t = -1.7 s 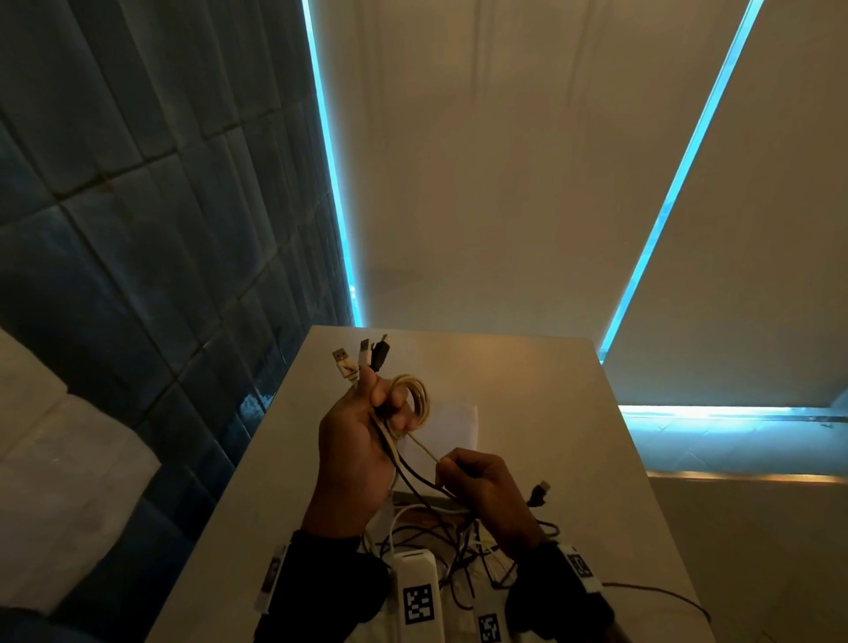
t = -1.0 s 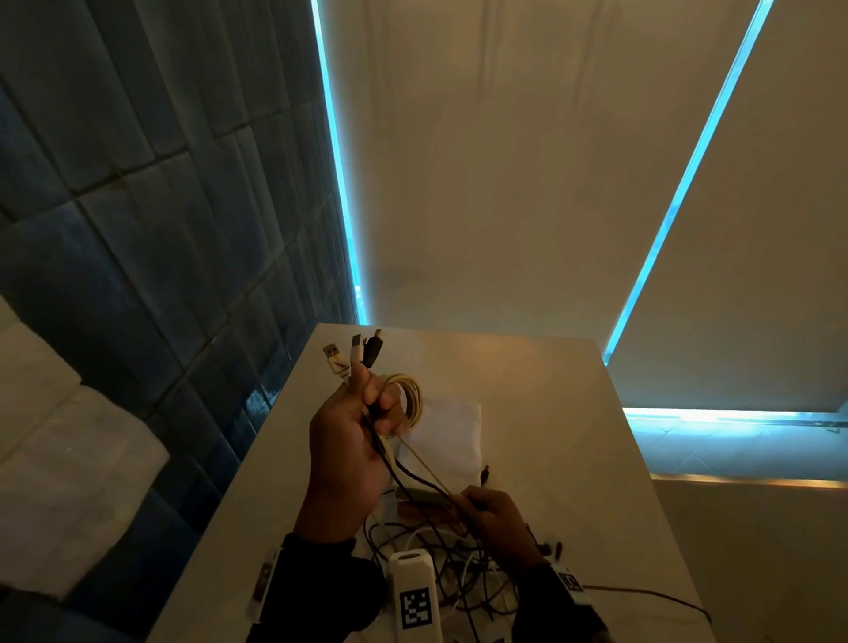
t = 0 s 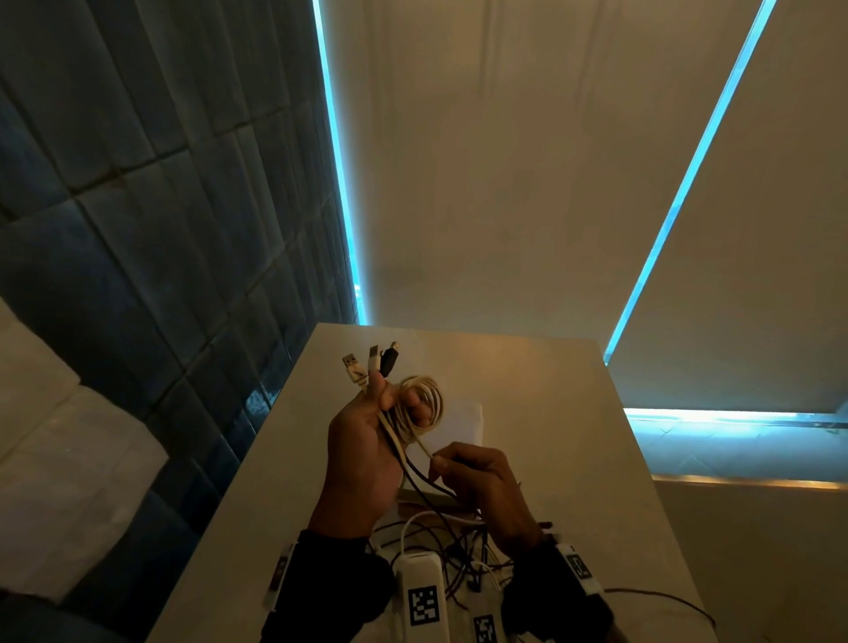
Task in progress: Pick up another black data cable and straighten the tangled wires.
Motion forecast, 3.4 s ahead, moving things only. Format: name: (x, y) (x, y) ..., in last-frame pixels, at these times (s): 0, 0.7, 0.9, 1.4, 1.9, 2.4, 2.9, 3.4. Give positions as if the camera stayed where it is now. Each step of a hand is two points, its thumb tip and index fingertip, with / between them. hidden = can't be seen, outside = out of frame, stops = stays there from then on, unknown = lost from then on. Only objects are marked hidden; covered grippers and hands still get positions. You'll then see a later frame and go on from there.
left hand: (372, 374)/(390, 406) (380, 374)/(392, 407) (374, 367)/(387, 401) (381, 369)/(390, 402) (390, 366)/(406, 399) (380, 359)/(393, 392) stops
right hand: (436, 458)/(435, 480) (447, 479)/(447, 495) (448, 480)/(448, 496) (475, 426)/(468, 439) (435, 423)/(429, 437) (444, 461)/(443, 480) (452, 487)/(457, 504) (471, 416)/(468, 429)

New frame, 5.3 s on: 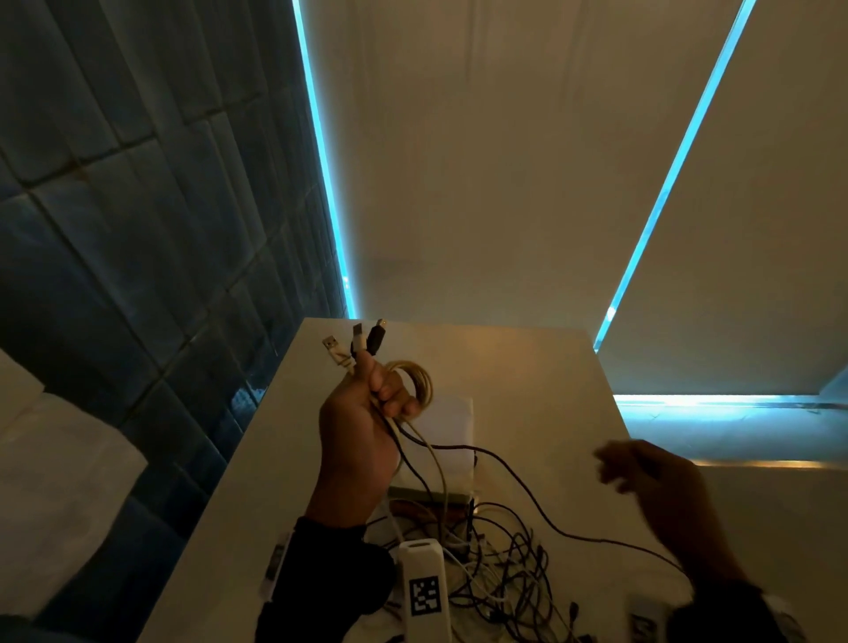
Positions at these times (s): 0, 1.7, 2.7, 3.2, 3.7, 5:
bundle of black and white data cables: hidden hidden (371, 415) hidden hidden (451, 396)

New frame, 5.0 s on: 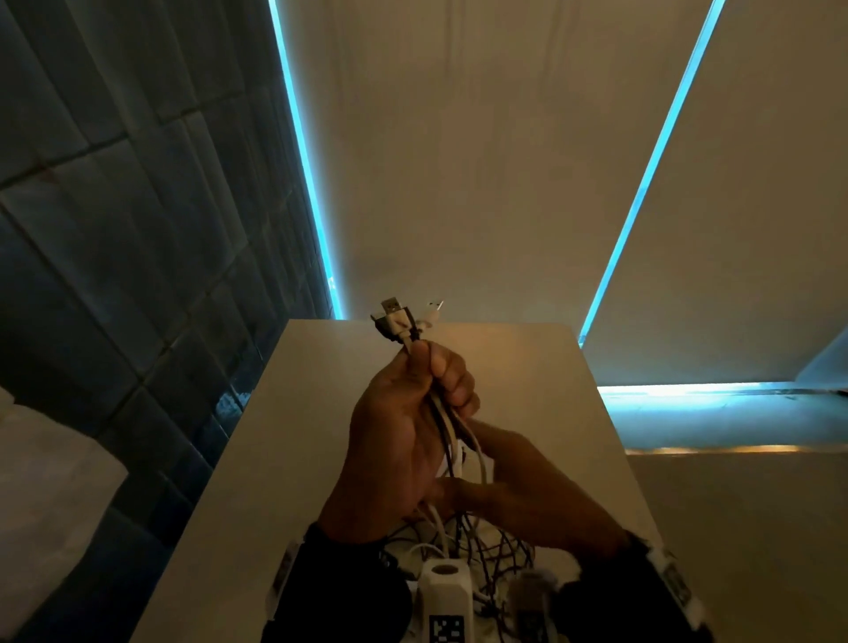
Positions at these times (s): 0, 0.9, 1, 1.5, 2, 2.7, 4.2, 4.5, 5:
bundle of black and white data cables: (435, 395) (374, 418) (375, 417) (355, 417) (370, 420) (389, 401) (365, 410) (353, 411) (373, 414)
black data cable: (513, 581) (513, 581) (513, 581) (513, 581) (526, 537) (438, 469) (413, 450) (416, 457) (416, 396)
left hand: (424, 349)/(442, 380) (345, 336)/(358, 361) (344, 331)/(356, 357) (330, 340)/(346, 369) (356, 348)/(374, 378) (405, 362)/(419, 384) (357, 356)/(372, 384) (343, 358)/(361, 383) (367, 364)/(388, 389)
right hand: (421, 487)/(415, 441) (596, 590)/outside outside (558, 623)/(570, 640) (532, 479)/(536, 488) (427, 394)/(426, 401) (422, 443)/(429, 471) (436, 457)/(442, 483) (438, 395)/(429, 418)

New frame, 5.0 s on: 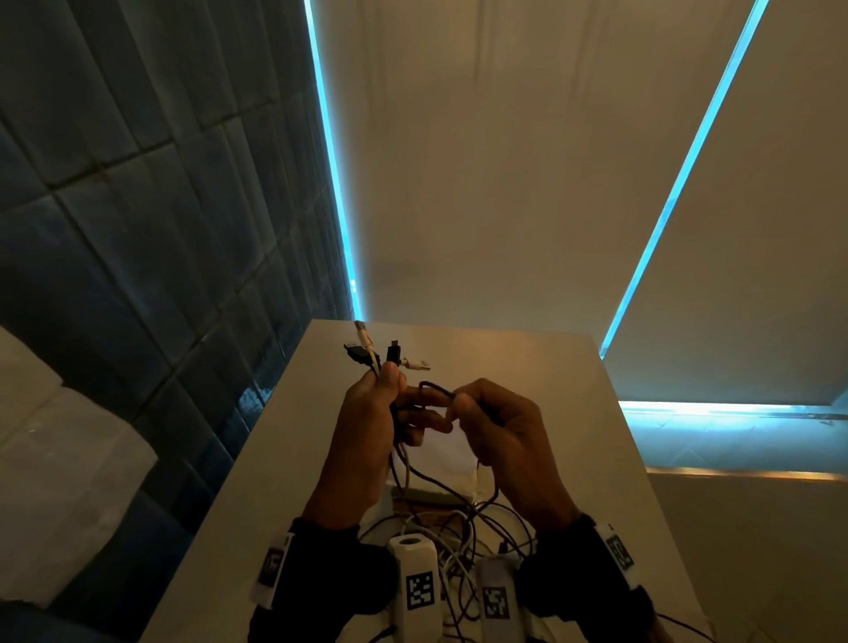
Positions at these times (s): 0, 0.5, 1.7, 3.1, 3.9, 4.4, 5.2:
black data cable: (440, 390) (423, 405) (430, 386) (419, 410) (412, 414) (424, 403) (416, 414)
left hand: (390, 362)/(409, 387) (374, 353)/(389, 382) (388, 372)/(407, 392) (378, 366)/(396, 390) (385, 368)/(405, 389) (389, 366)/(406, 390) (374, 366)/(391, 385)
right hand: (458, 395)/(448, 417) (438, 438)/(442, 465) (454, 407)/(450, 422) (457, 481)/(462, 498) (432, 421)/(430, 441) (434, 439)/(437, 460) (465, 415)/(460, 429)

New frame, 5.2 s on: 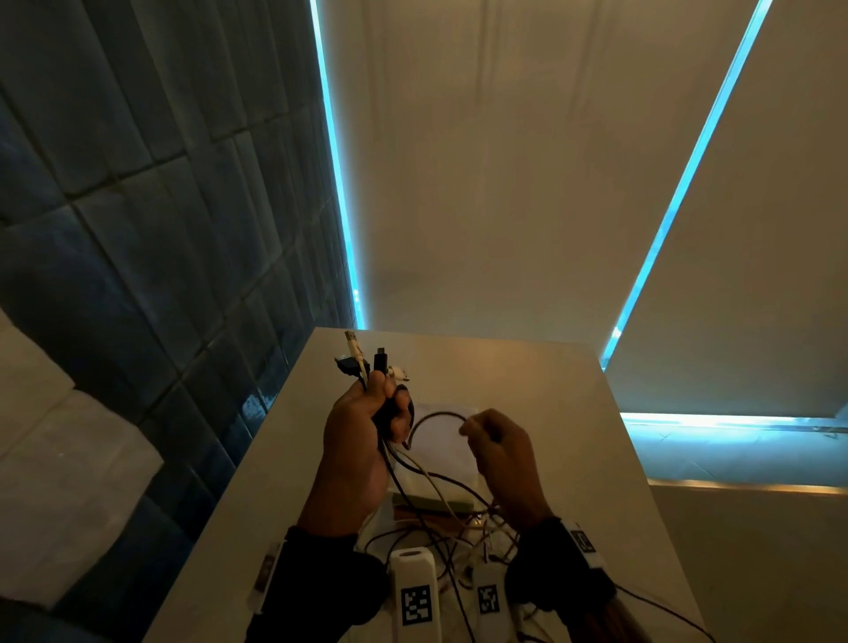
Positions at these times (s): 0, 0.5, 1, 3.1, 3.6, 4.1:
black data cable: (419, 420) (404, 411) (426, 400) hidden hidden hidden
right hand: (467, 421)/(461, 436) (424, 426)/(420, 442) (437, 444)/(436, 464) unknown

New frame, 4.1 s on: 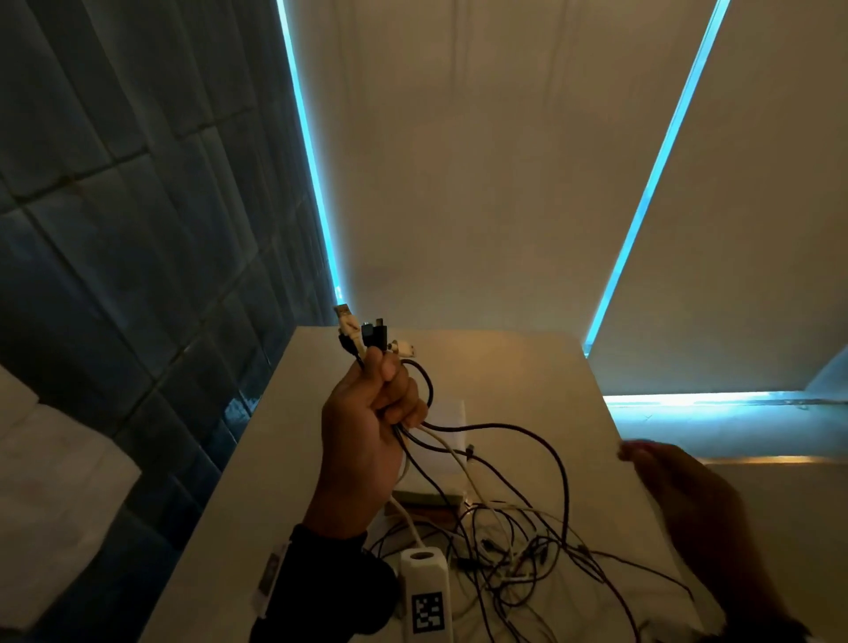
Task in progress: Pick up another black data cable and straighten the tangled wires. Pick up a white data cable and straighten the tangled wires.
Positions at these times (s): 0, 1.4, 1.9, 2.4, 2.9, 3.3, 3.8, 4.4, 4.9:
bundle of black and white data cables: hidden (423, 396) (396, 427) (430, 443) (399, 428) (399, 432) (414, 433) (423, 426) (430, 424)
black data cable: hidden (474, 452) (521, 510) (503, 505) (449, 483) (453, 485) (478, 486) (481, 496) (480, 496)
black data cable: (469, 459) (469, 459) (469, 459) (469, 459) (475, 456) (480, 488) (458, 444) (462, 436) (448, 423)

